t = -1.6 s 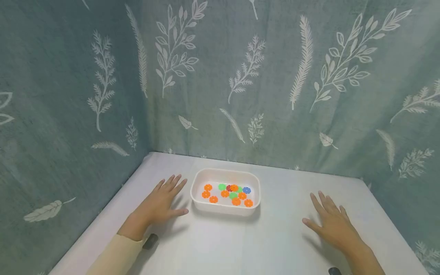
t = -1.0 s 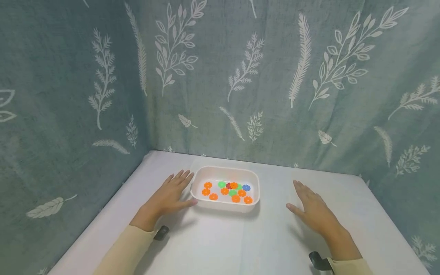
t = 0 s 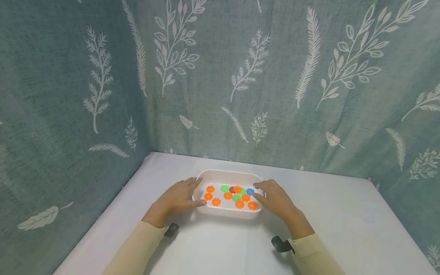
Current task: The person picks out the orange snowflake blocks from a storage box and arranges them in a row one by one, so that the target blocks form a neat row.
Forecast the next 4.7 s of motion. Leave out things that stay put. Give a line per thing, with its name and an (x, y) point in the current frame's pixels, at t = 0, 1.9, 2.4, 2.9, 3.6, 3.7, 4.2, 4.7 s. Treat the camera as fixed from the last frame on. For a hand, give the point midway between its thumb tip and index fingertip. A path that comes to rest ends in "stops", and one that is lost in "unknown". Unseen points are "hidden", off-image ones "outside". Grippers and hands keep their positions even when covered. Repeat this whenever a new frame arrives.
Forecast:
orange snowflake block: (239, 204) (236, 186) (253, 183) (266, 182) (268, 191) stops
right hand: (245, 190) (232, 186) (246, 181) (259, 180) (262, 189) (261, 190) (261, 190) (258, 186)

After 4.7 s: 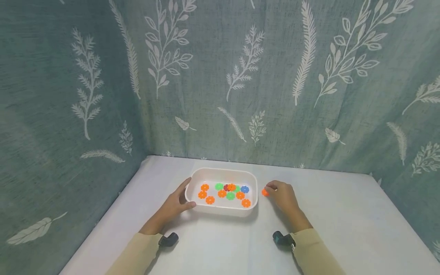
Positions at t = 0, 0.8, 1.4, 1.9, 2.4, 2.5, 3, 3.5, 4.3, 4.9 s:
orange snowflake block: (246, 203) (246, 203) hidden hidden (239, 193) (237, 190) (247, 185) (262, 182) (275, 188) (276, 191)
right hand: (258, 187) (236, 185) (235, 201) unknown

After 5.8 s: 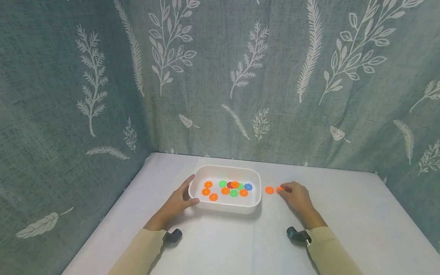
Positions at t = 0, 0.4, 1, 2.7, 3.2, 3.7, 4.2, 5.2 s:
orange snowflake block: (243, 192) (243, 192) (243, 192) hidden (242, 194) (239, 195) (236, 190) (257, 181)

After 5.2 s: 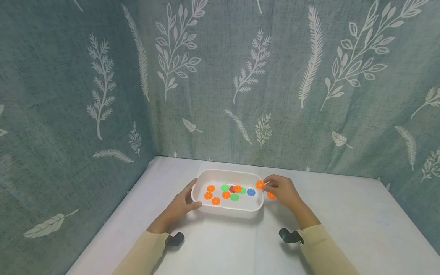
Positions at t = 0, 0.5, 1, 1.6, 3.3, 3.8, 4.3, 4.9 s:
orange snowflake block: (260, 185) (274, 187) (286, 190) (292, 195) stops
right hand: (254, 185) (268, 188) (280, 190) (287, 193) (285, 198) unknown

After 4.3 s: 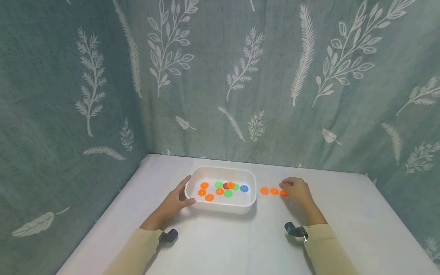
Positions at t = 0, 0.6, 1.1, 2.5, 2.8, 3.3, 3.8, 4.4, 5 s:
orange snowflake block: (230, 186) (230, 186) (230, 186) hidden (230, 185) (228, 185) (228, 183) (229, 180) (238, 179)
right hand: (272, 183) (252, 173) (234, 175) unknown

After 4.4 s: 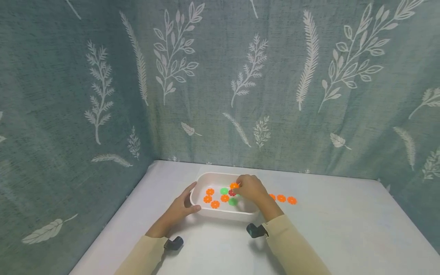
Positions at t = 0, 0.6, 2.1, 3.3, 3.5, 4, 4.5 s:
orange snowflake block: (234, 186) (243, 185) (270, 189) (295, 195) (298, 196) (302, 199) (303, 199)
right hand: (227, 187) (235, 185) (262, 190) (286, 196) (288, 197) (293, 200) (296, 201)

